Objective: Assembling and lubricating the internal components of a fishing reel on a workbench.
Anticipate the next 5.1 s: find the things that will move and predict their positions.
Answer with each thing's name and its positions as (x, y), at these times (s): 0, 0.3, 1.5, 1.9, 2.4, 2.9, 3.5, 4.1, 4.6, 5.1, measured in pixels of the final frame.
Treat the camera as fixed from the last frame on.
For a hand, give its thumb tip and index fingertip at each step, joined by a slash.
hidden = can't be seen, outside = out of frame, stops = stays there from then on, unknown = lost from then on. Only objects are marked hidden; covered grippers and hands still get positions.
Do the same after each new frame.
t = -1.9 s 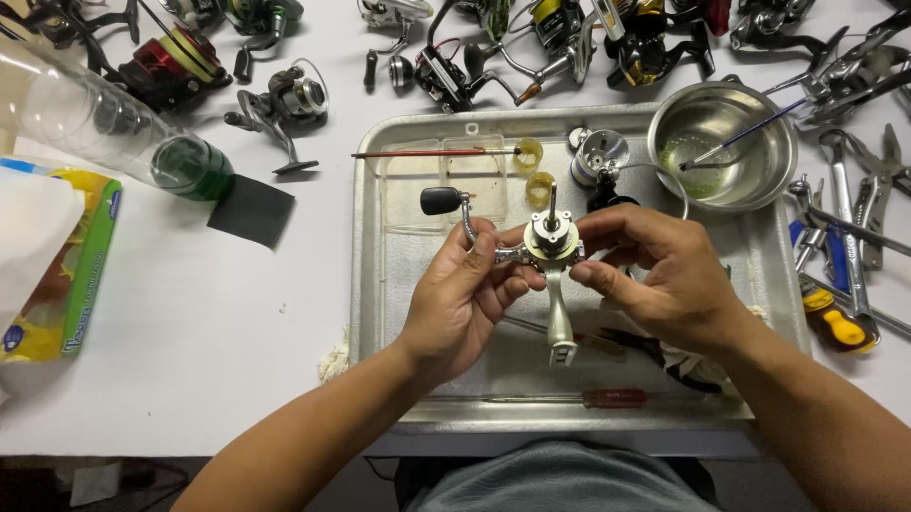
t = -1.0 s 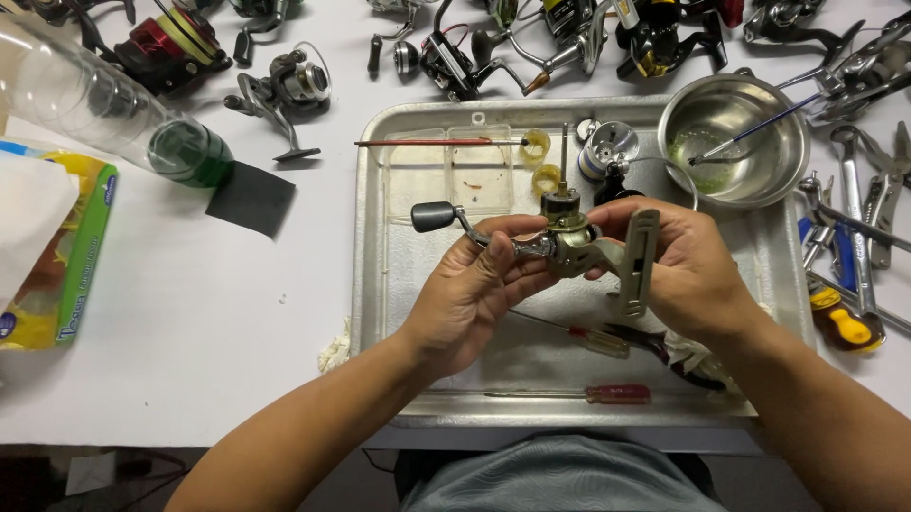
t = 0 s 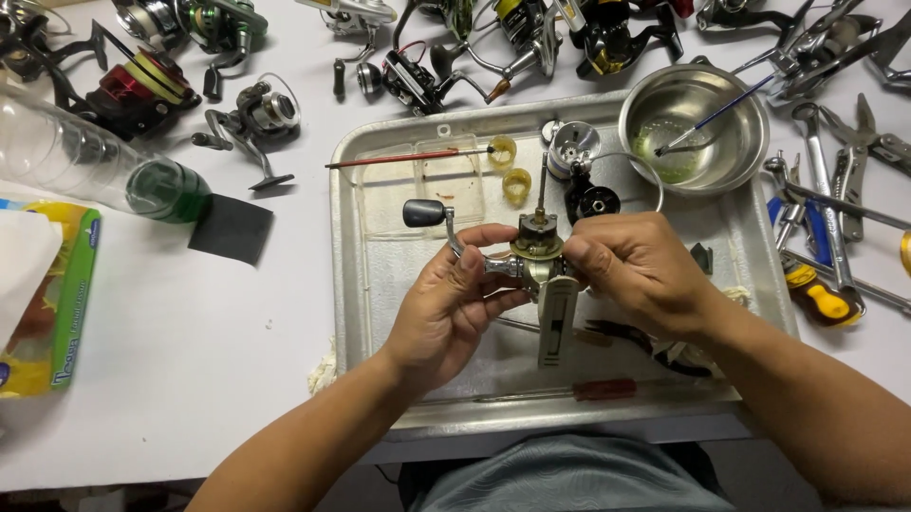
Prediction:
silver fishing reel body with crank handle: (539, 267) (535, 265) (532, 265) (529, 264) (529, 262) (529, 264) (527, 263) (529, 266) (523, 261) (523, 259)
left hand: (475, 252)/(509, 237) (475, 252)/(505, 234) (471, 248)/(504, 230) (467, 246)/(501, 228) (469, 246)/(502, 228) (467, 246)/(502, 226) (463, 246)/(500, 226) (466, 246)/(500, 229) (462, 243)/(496, 223) (462, 242)/(496, 222)
right hand: (566, 244)/(594, 294) (560, 257)/(564, 268) (564, 245)/(555, 262) (557, 274)/(550, 251) (555, 271)/(550, 248) (551, 267)/(546, 253) (554, 261)/(551, 250) (558, 248)/(554, 269) (552, 266)/(547, 251) (549, 264)/(541, 233)

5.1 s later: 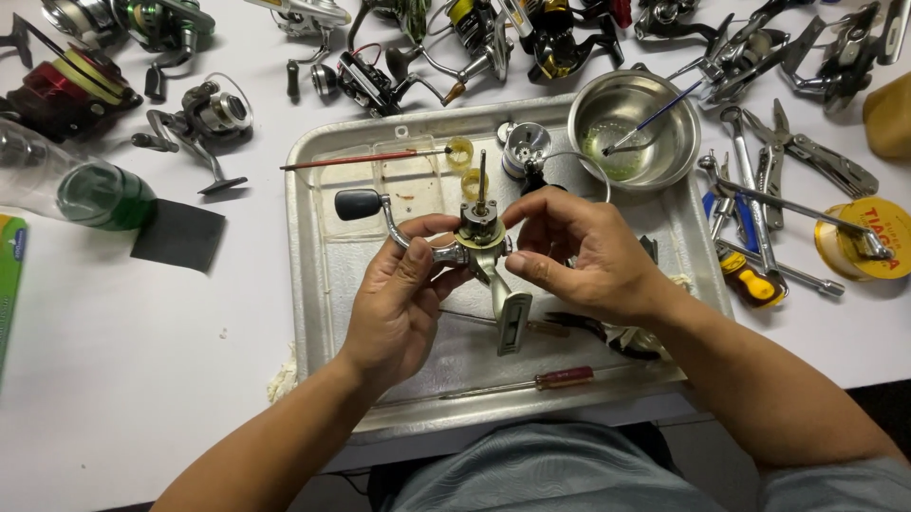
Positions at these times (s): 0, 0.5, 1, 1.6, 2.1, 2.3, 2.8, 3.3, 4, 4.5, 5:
right hand: (506, 256)/(497, 227) (511, 241)/(511, 257) (508, 254)/(500, 258) (517, 251)/(502, 237) (530, 225)/(506, 233) (533, 221)/(508, 235) (520, 240)/(498, 234) (530, 231)/(505, 219) (515, 244)/(501, 236) (522, 234)/(507, 255) (514, 246)/(497, 237)

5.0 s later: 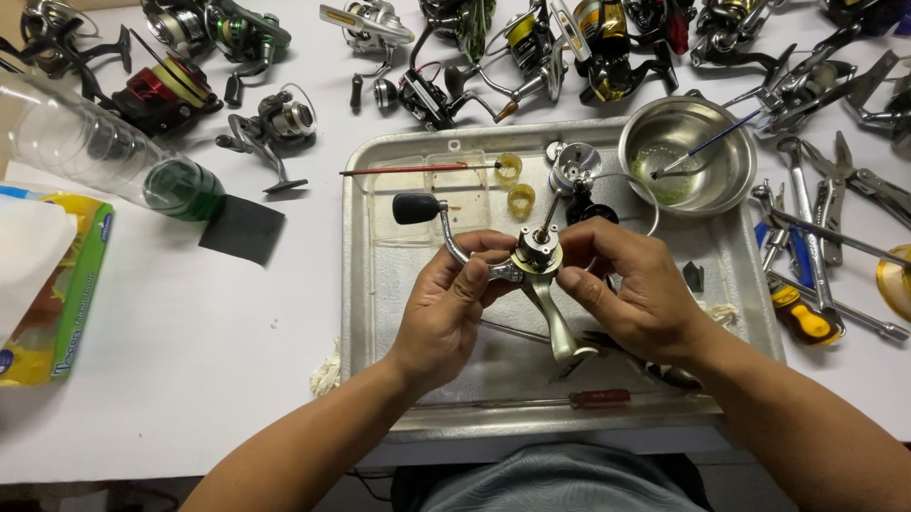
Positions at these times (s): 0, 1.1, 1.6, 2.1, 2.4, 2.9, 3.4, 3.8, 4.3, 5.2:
silver fishing reel body with crank handle: (537, 270) (529, 261) (524, 253) (570, 251) (569, 239) (528, 263) (498, 287) (494, 288) (501, 280) (502, 272)
left hand: (479, 258)/(509, 237) (472, 249)/(502, 229) (474, 244)/(495, 216) (458, 253)/(455, 248) (498, 342)/(485, 315) (464, 326)/(451, 320) (398, 291)/(387, 290) (421, 332)/(411, 330) (446, 363)/(439, 358) (455, 384)/(448, 388)
right hand: (562, 264)/(544, 254) (579, 245)/(568, 261) (595, 335)/(545, 332) (659, 314)/(629, 316) (632, 317)/(610, 319) (569, 345)/(559, 353) (570, 380)/(554, 387) (571, 384)/(561, 392) (573, 375)/(561, 381) (566, 361)/(551, 368)

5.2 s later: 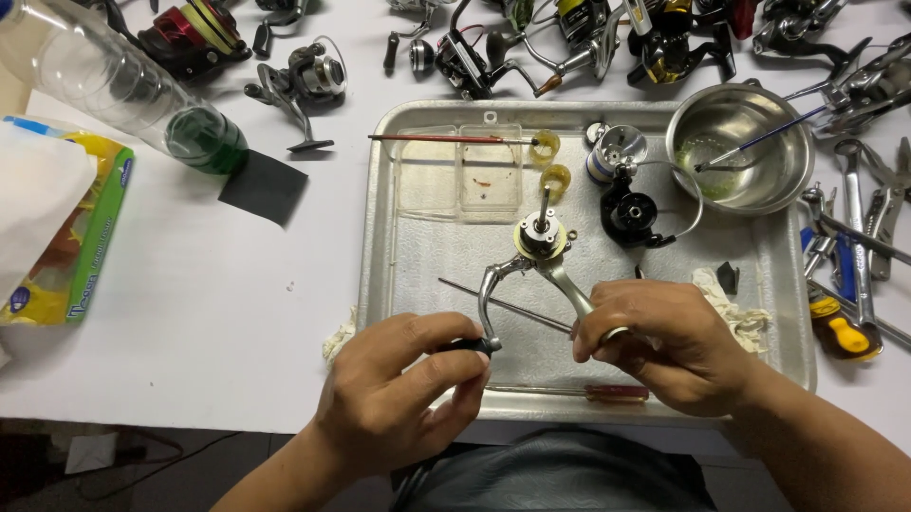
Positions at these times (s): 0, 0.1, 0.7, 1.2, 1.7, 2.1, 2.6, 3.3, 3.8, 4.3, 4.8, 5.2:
silver fishing reel body with crank handle: (541, 252) (539, 252) (534, 272) (545, 264) (544, 264) (544, 259) (543, 259) (525, 285) (486, 286) (487, 291) (492, 291) (505, 293)
thin red paintbrush: (454, 139) (454, 139) (454, 139) (454, 139) (454, 139) (454, 139) (454, 139) (454, 139) (454, 139) (445, 142) (546, 78) (628, 130)
left hand: (482, 363)/(475, 367) (473, 351)/(466, 355) (420, 267)/(412, 270) (454, 316)/(449, 310) (464, 338)/(459, 336) (501, 386)/(487, 379) (507, 389)/(499, 378) (508, 307)/(485, 280) (477, 291)/(462, 277) (477, 295)/(471, 262) (482, 296)/(477, 265) (493, 297)/(493, 262)
right hand: (601, 351)/(582, 356) (601, 351)/(582, 359) (606, 366)/(589, 377) (622, 352)/(606, 362) (628, 346)/(612, 356) (619, 337)/(603, 348) (616, 339)/(602, 349) (577, 335)/(550, 343) (557, 168)/(534, 184) (480, 122)/(488, 139) (552, 113)/(559, 111) (587, 151)/(596, 141)

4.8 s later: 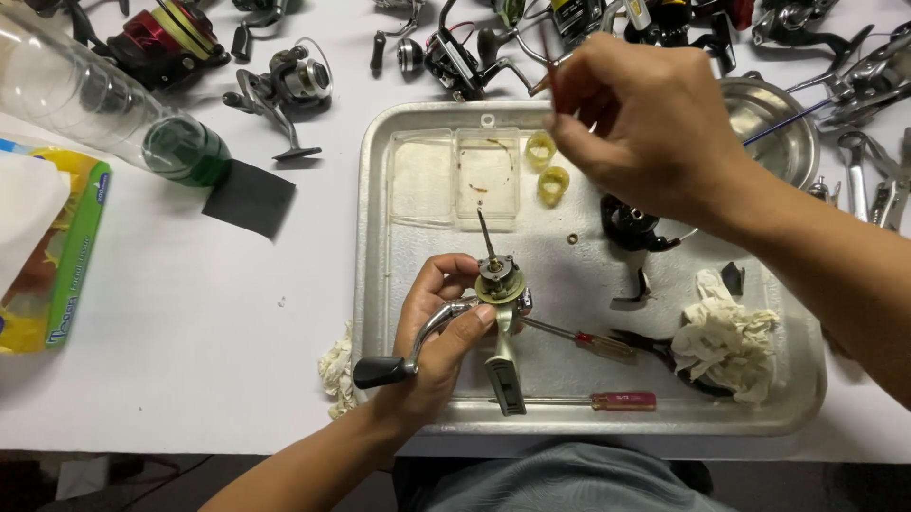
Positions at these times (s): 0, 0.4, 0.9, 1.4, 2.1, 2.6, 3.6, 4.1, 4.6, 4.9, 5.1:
silver fishing reel body with crank handle: (500, 304) (513, 305) (515, 305) (525, 313) (549, 341) (550, 347) (553, 347) (499, 329) (477, 319) (481, 319) (485, 318)
thin red paintbrush: (551, 78) (638, 130) (617, 163) (748, 168) (747, 287) (735, 308) (736, 311) (792, 270) (646, 172) (632, 174) (681, 162)
left hand: (490, 311)/(483, 276) (502, 310)/(498, 272) (506, 311)/(497, 273) (515, 318)/(508, 294) (570, 347)/(531, 322) (574, 354)/(530, 329) (569, 351)/(530, 326) (521, 333)/(502, 306) (505, 327)/(482, 301) (508, 327)/(488, 301) (511, 327)/(491, 301)
right hand: (557, 114)/(564, 112) (594, 153)/(604, 142) (585, 177)/(589, 168) (694, 192)/(717, 171) (706, 294)/(751, 280) (691, 308)/(727, 312) (691, 313)/(736, 314) (795, 277)/(838, 269) (595, 177)/(609, 178) (584, 179)/(599, 180) (619, 166)/(637, 163)

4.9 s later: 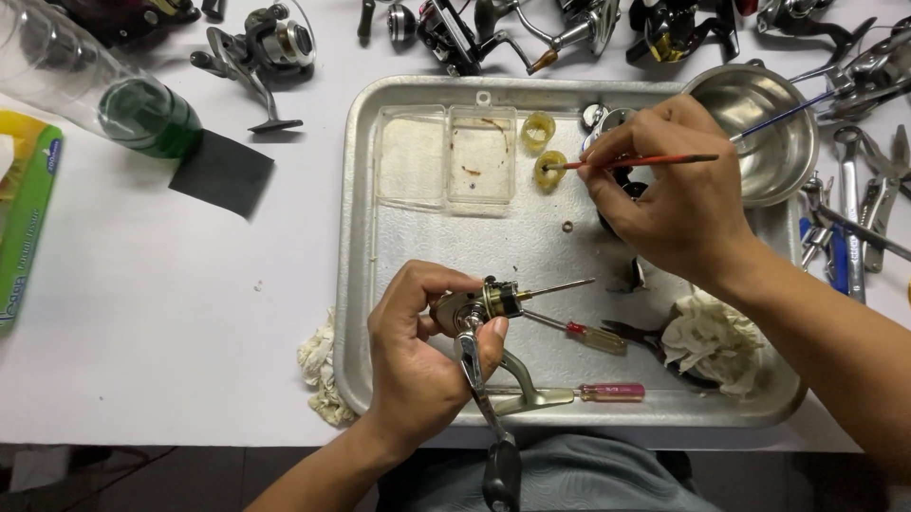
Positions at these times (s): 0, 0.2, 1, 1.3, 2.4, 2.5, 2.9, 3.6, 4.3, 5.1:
silver fishing reel body with crank handle: (471, 311) (475, 311) (505, 333) (505, 334) (505, 332) (503, 332) (495, 328) (490, 327) (479, 282) (575, 267)
thin red paintbrush: (632, 162) (685, 151) (709, 215) (702, 216) (711, 219) (727, 210) (486, 77) (439, 130) (468, 123) (468, 123)
left hand: (499, 321)/(479, 293) (502, 321)/(482, 293) (524, 347)/(515, 319) (524, 349)/(515, 318) (523, 347)/(516, 317) (521, 347)/(513, 317) (515, 344)/(506, 313) (510, 342)/(499, 313) (474, 275)/(461, 269) (560, 311)/(525, 251)
right hand: (581, 166)/(597, 168) (619, 154)/(638, 151) (666, 259)/(676, 204) (649, 269)/(666, 216) (652, 272)/(667, 220) (673, 249)/(707, 193) (514, 111)/(480, 77) (487, 107)/(488, 118) (663, 329)/(613, 296) (667, 325)/(640, 338)

